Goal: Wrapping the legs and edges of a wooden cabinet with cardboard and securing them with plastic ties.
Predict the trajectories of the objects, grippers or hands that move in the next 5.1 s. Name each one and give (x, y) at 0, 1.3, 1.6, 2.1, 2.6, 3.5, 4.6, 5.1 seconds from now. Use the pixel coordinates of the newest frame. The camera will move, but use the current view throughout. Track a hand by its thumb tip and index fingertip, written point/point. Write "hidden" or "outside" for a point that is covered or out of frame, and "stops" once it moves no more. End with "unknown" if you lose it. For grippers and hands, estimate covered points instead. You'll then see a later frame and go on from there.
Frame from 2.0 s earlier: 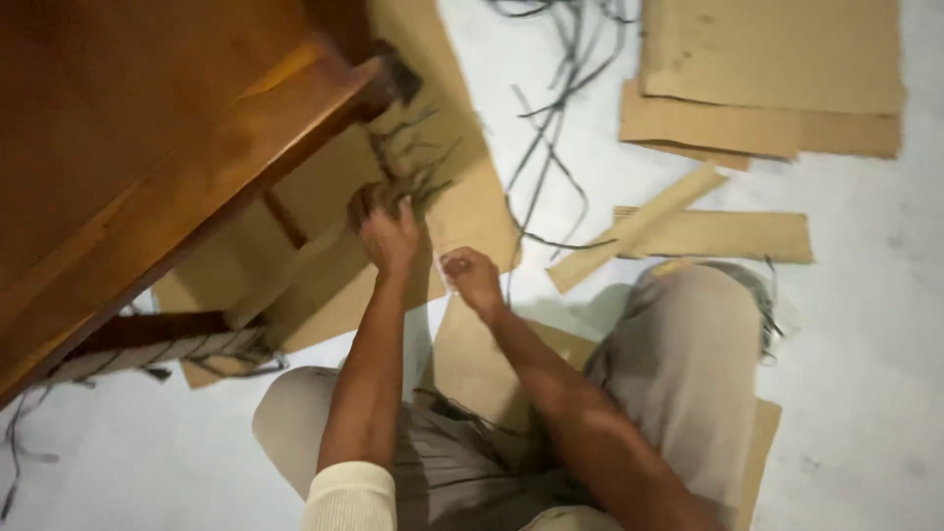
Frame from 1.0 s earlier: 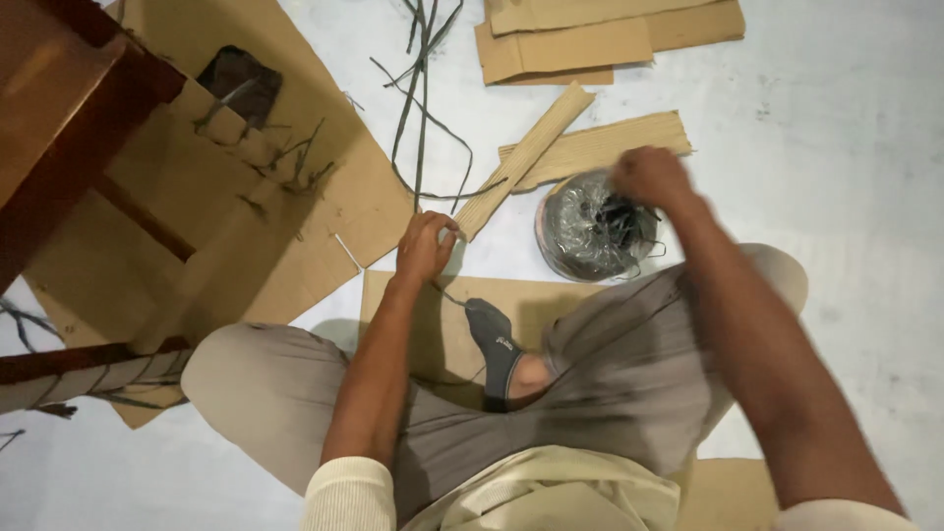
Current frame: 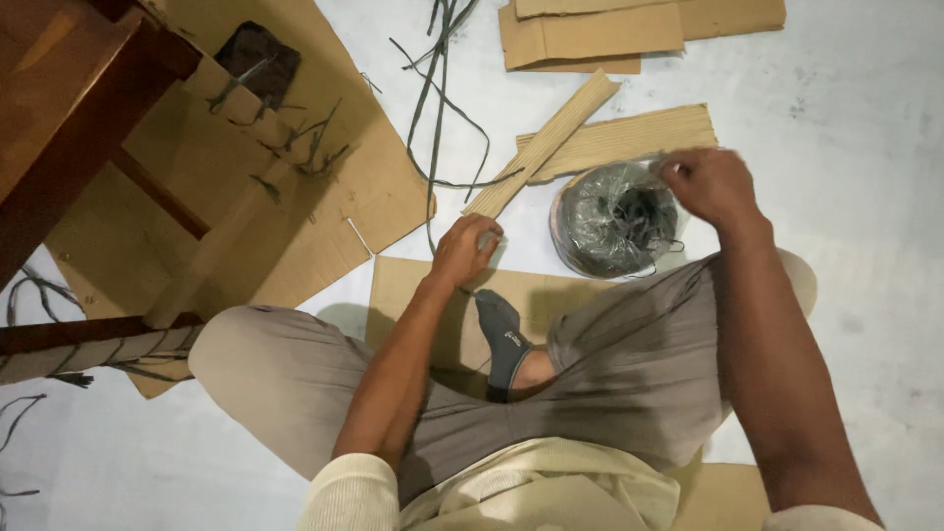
short thin black plastic tie: (659, 162) (499, 216) (491, 212) (515, 220) (512, 180) (348, 235) (383, 199) (435, 199)
wide black plastic tie: hidden hidden (642, 189) (651, 136) (542, 124) (364, 223) (544, 91) (551, 147)
left hand: (494, 240)/(497, 233) (510, 215)/(523, 209) (509, 217)/(522, 211) (530, 213)/(535, 204) (541, 203)/(534, 173) (345, 224)/(361, 220) (392, 212)/(403, 203) (443, 207)/(454, 203)
right hand: (664, 184)/(664, 180) (636, 217)/(622, 205) (648, 196)/(649, 192) (656, 150)/(658, 150) (552, 141)/(549, 150) (423, 205)/(435, 213) (598, 90)/(604, 91) (645, 186)/(650, 179)

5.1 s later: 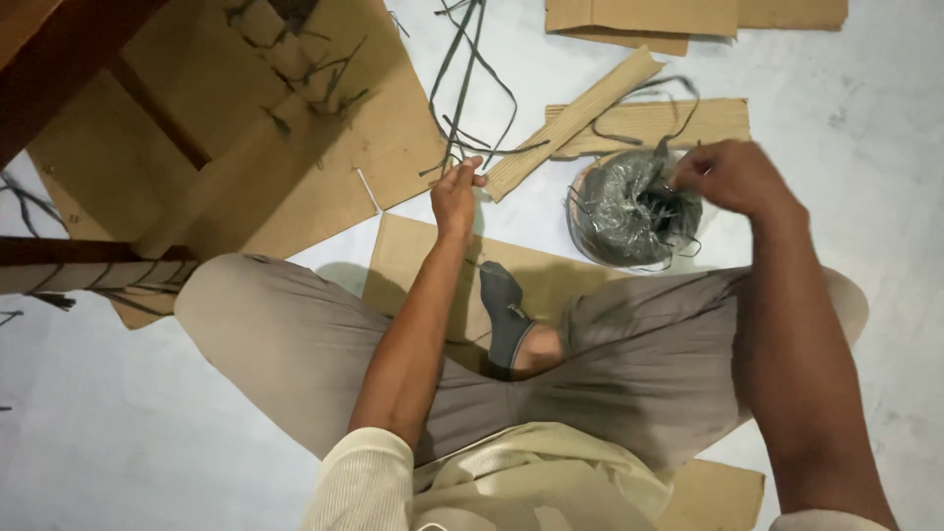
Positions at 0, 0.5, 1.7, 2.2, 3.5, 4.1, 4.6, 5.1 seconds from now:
short thin black plastic tie: (456, 156) (467, 157) (419, 149) (399, 180) stops
short black plastic tie: hidden (668, 192) (512, 211) (431, 186) (243, 121) (277, 220) (287, 225) (285, 210)
left hand: (469, 164)/(480, 162) (481, 168)/(492, 166) (437, 166)/(450, 176) (405, 191)/(412, 191) (201, 288)/(197, 292) (220, 191)/(216, 176) (250, 183)/(252, 188) (252, 189)/(257, 192)
right hand: (680, 174)/(685, 168) (679, 198)/(687, 194) (507, 212)/(518, 212) (445, 189)/(463, 191) (232, 133)/(261, 133) (308, 225)/(315, 234) (283, 205)/(284, 206) (293, 218)/(290, 221)

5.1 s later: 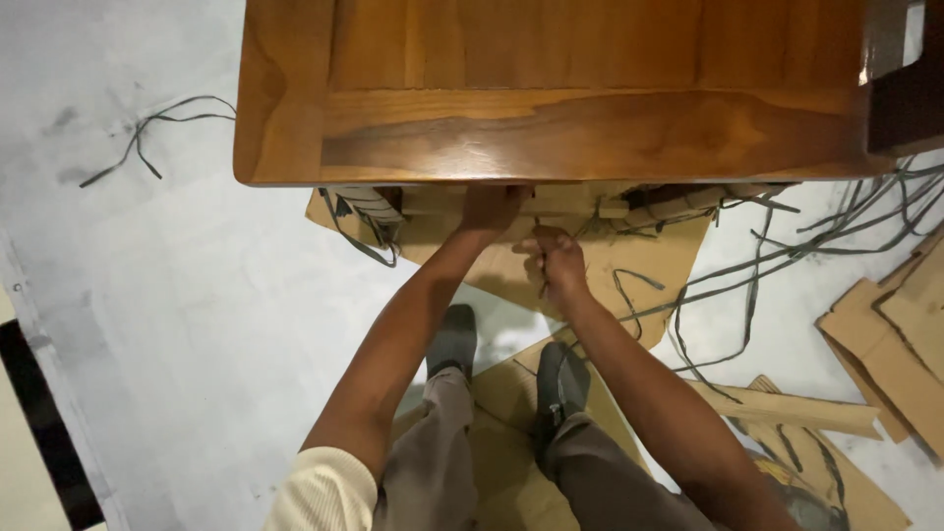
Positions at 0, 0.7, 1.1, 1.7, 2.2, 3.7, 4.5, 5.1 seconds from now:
short black plastic tie: (537, 221) (547, 197) (536, 204) (549, 201) stops
left hand: (532, 186)/(524, 186) (540, 195)/(537, 189) (540, 202)/(537, 192) (541, 208)/(541, 196) (541, 201)/(543, 195) (531, 180)/(520, 164) (540, 191)/(538, 184) (538, 205)/(544, 194)
right hand: (539, 234)/(531, 233) (542, 246)/(535, 232) (548, 227)/(544, 207) (557, 202)/(563, 193) (552, 220)/(547, 208) (552, 234)/(549, 234) (550, 217)/(546, 202) (552, 214)/(551, 207)

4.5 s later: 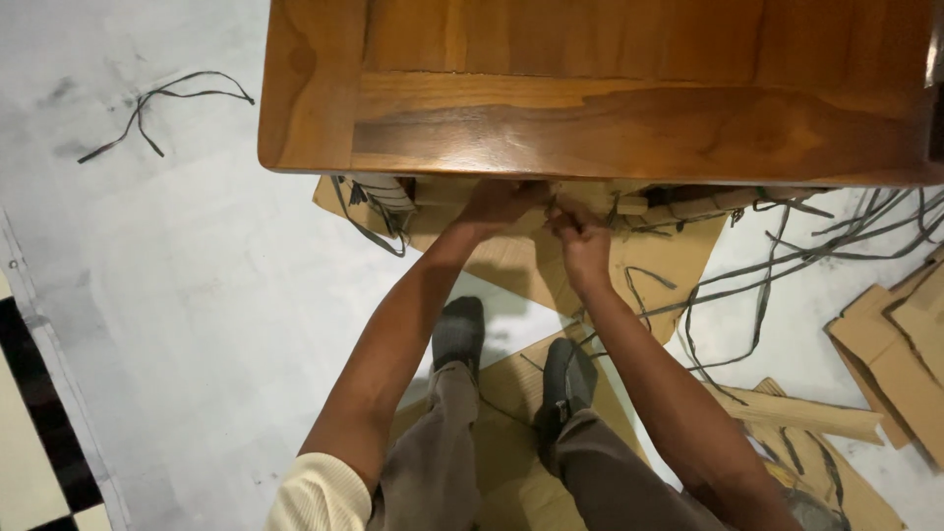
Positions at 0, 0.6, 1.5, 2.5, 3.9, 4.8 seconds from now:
short thin black plastic tie: (633, 273) (633, 273) (633, 273) (633, 273) (633, 273) (619, 260)
left hand: (548, 189)/(547, 181) (546, 203)/(552, 192) (546, 204)/(545, 195) (545, 196)/(541, 194) (550, 198)/(540, 194) (530, 238)/(533, 224)
right hand: (557, 216)/(554, 200) (560, 213)/(559, 206) (556, 212)/(558, 198) (558, 212)/(555, 207) (546, 242)/(544, 243) (612, 267)/(606, 258)

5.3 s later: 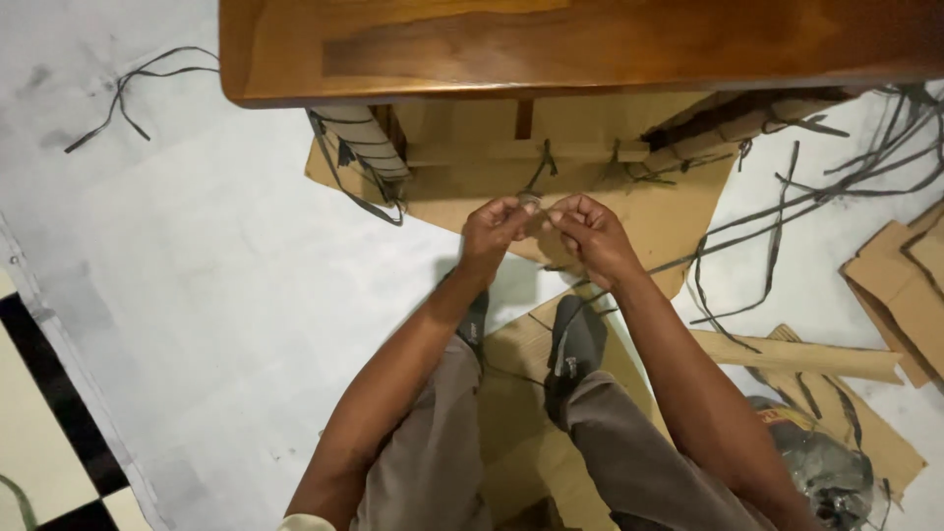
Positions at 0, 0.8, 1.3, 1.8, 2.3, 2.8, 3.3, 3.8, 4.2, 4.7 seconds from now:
short thin black plastic tie: (543, 211) (495, 211) (492, 222) (499, 186) (499, 146) (502, 150) (502, 161) (494, 171) (498, 165) (494, 176)
left hand: (527, 209)/(534, 208) (488, 148)/(488, 130) (498, 137)/(476, 143) (504, 131)/(486, 123) (498, 152)/(498, 149) (502, 157)/(499, 154) (503, 154)/(498, 153) (501, 184)/(498, 161) (504, 173)/(496, 161) (501, 162)/(500, 158)
right hand: (557, 214)/(552, 215) (506, 212)/(500, 217) (500, 175)/(499, 174) (504, 197)/(498, 196) (520, 134)/(512, 139) (511, 138)/(507, 144) (509, 190)/(505, 173) (488, 179)/(486, 180) (494, 183)/(488, 181) (499, 200)/(499, 193)

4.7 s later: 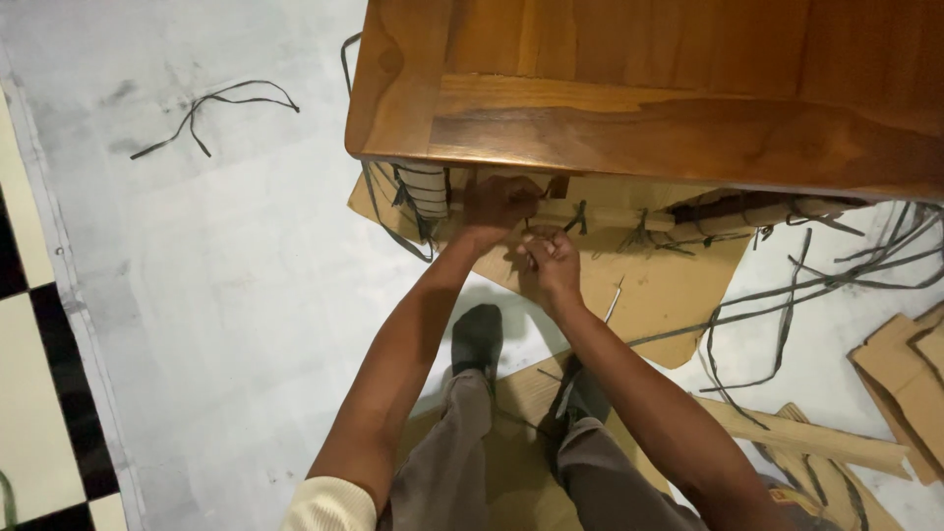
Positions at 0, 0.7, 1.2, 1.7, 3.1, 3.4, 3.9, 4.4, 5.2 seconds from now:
right hand: (530, 239)/(530, 232) (539, 235)/(544, 230) (548, 213)/(549, 201) (546, 209)/(547, 201) (535, 217)/(536, 207) (536, 221)/(536, 208) (541, 219)/(535, 215) stops

